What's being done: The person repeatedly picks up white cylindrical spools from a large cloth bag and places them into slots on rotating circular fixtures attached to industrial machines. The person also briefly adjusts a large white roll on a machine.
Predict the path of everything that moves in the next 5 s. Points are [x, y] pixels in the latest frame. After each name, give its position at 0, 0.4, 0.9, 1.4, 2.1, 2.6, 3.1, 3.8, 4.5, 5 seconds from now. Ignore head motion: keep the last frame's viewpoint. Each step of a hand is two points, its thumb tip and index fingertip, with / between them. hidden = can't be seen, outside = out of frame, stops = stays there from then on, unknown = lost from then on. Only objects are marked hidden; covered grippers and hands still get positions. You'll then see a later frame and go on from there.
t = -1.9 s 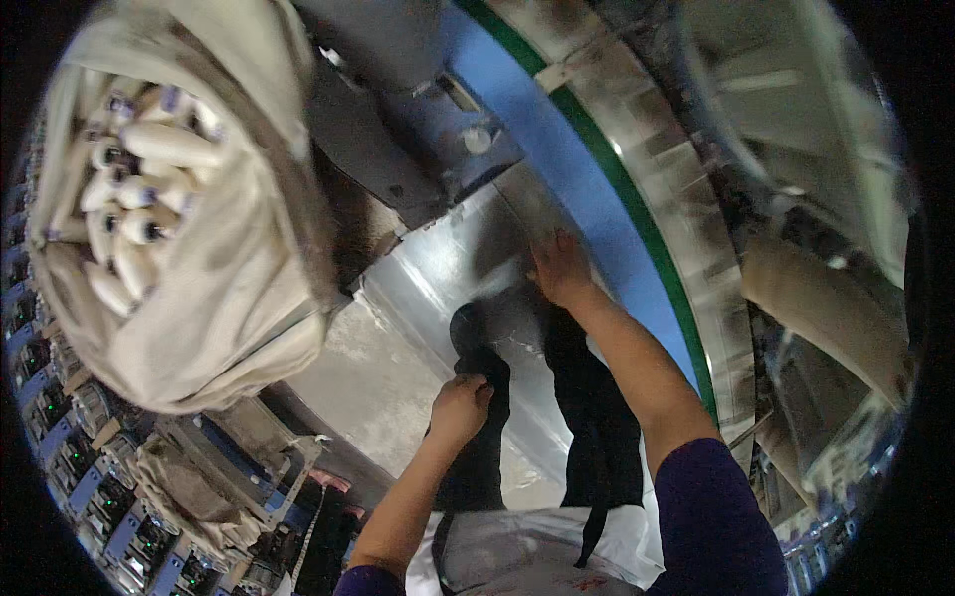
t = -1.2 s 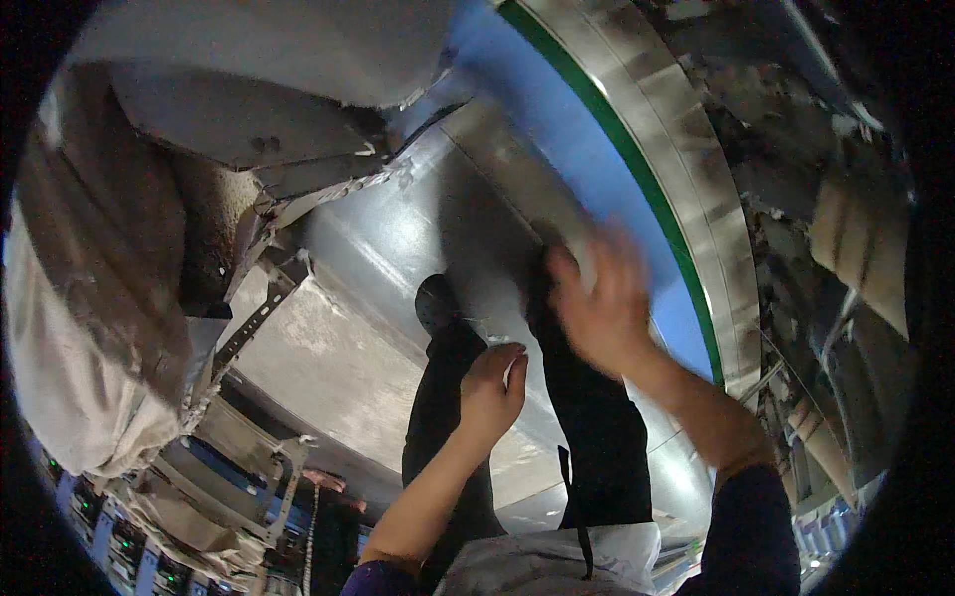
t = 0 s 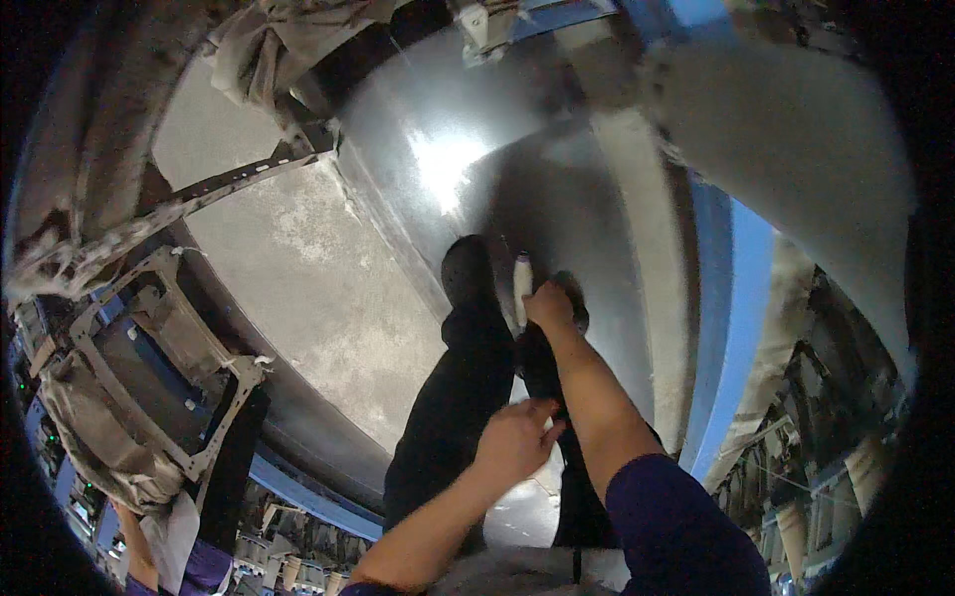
white spool with purple tip: [522, 286] [531, 256] hidden hidden hidden hidden hidden hidden hidden hidden
left hand: [563, 426]/[556, 406] [530, 403]/[529, 383] outside [238, 562]/[173, 517] unknown
right hand: [527, 299]/[545, 295] [533, 275]/[549, 253] unknown

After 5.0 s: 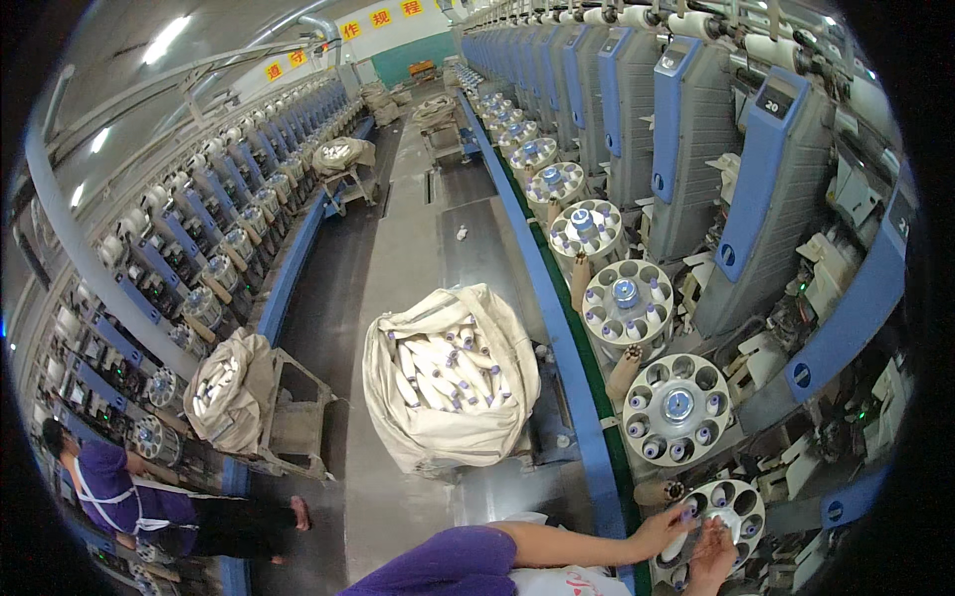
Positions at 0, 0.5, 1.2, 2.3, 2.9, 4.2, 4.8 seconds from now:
large cloth bag of spools on a cart: [451, 378] [451, 378] [447, 365] [461, 274] stops
white spool with purple tip: hidden hidden hidden [531, 324] [596, 353] hidden hidden
bunch of white spools: hidden hidden hidden [450, 319] [567, 341] [628, 340] [596, 273]
left hand: [688, 524]/[685, 516] [623, 490]/[630, 477] [429, 343]/[422, 343] [446, 332]/[450, 328] [569, 334]/[583, 337] [640, 316]/[641, 321] [598, 250]/[599, 244]
right hand: [729, 532]/[721, 530] [735, 538]/[741, 534] [479, 360]/[464, 373] [509, 340]/[536, 334] [589, 374]/[601, 376] [654, 342]/[658, 346] [674, 411]/[685, 406]

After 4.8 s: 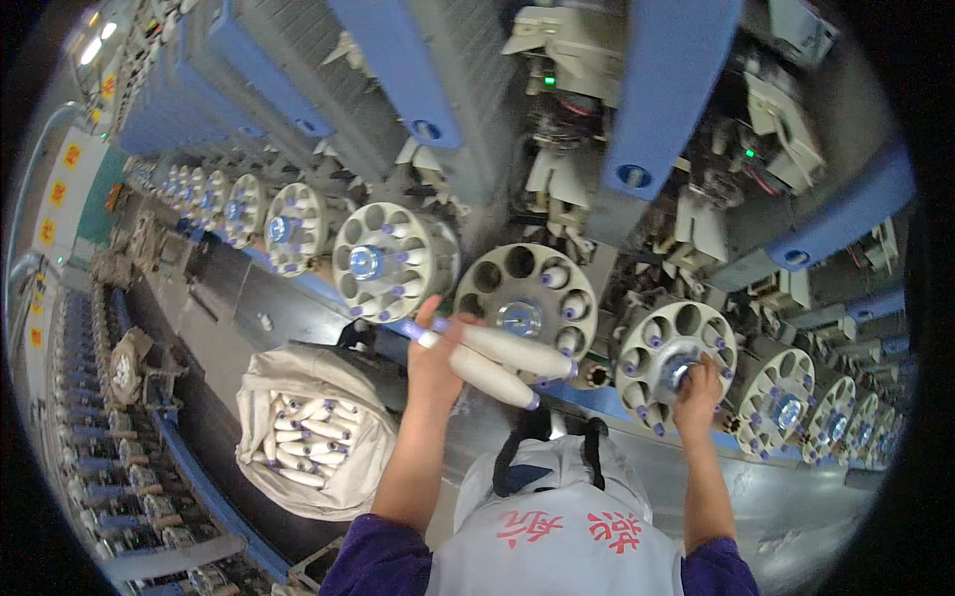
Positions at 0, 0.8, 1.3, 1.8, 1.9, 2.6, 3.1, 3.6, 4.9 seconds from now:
large cloth bag of spools on a cart: [316, 432] [316, 432] [316, 432] [316, 432] [316, 432] [281, 425] [275, 407] [228, 368] [228, 368]
bunch of white spools: [489, 358] [414, 272] [417, 300] [458, 311] [455, 312] hidden hidden hidden hidden
white spool with purple tip: hidden hidden hidden hidden hidden hidden [315, 366] [262, 382] hidden
bunch of white spools: hidden hidden hidden hidden hidden [295, 450] [293, 415] [258, 406] [300, 246]
left hand: [459, 323]/[442, 298] [432, 253]/[434, 248] [381, 279]/[403, 263] [444, 296]/[447, 285] [412, 322]/[419, 312] [301, 435]/[298, 443] [289, 410]/[295, 418] [247, 402]/[252, 393] [304, 250]/[311, 228]
right hand: [685, 381]/[692, 368] [442, 238]/[441, 237] [427, 298]/[428, 287] [494, 289]/[504, 304] [506, 289]/[518, 300] [331, 411]/[344, 401] [313, 377]/[326, 372] [263, 343]/[264, 356] [334, 224]/[337, 232]

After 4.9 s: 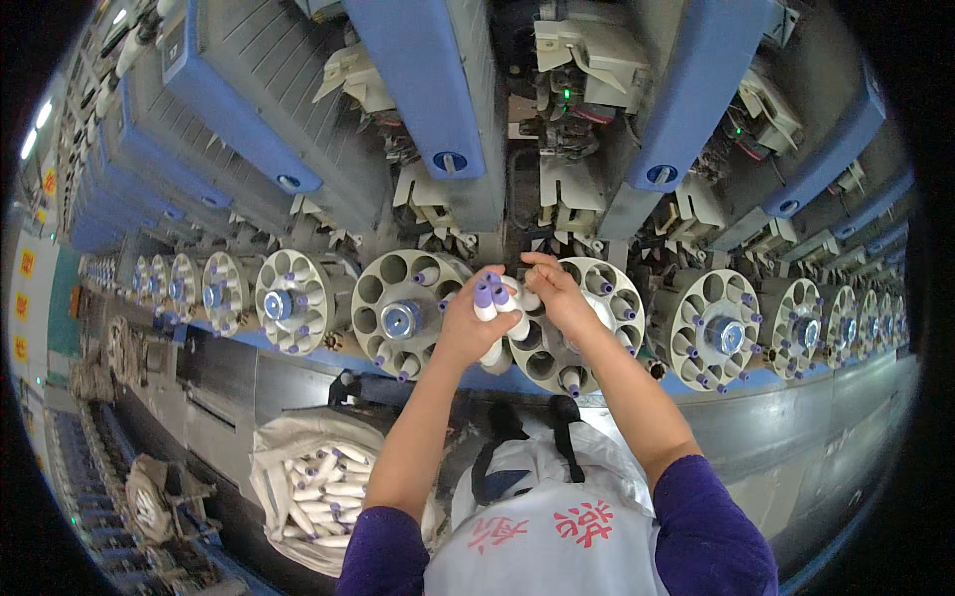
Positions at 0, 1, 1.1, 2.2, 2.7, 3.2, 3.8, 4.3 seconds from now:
large cloth bag of spools on a cart: [328, 489] [328, 489] [328, 489] [299, 500] [287, 491] [225, 461] stops
bunch of white spools: [495, 313] [500, 353] [502, 353] hidden hidden hidden hidden hidden
white spool with purple tip: hidden hidden hidden hidden [346, 438] [296, 447] [276, 401] hidden
bunch of white spools: hidden hidden hidden hidden [363, 483] [315, 494] [264, 425] [322, 299]
left hand: [515, 318]/[504, 286] [441, 315]/[478, 300] [441, 317]/[479, 301] [384, 472]/[390, 467] [351, 480]/[358, 481] [300, 480]/[304, 478] [264, 421]/[269, 400] [332, 314]/[328, 293]
right hand: [531, 275]/[527, 285] [521, 316]/[513, 318] [517, 327]/[511, 326] [603, 313]/[605, 302] [351, 448]/[349, 426] [299, 462]/[302, 445] [277, 392]/[281, 388] [343, 268]/[347, 275]

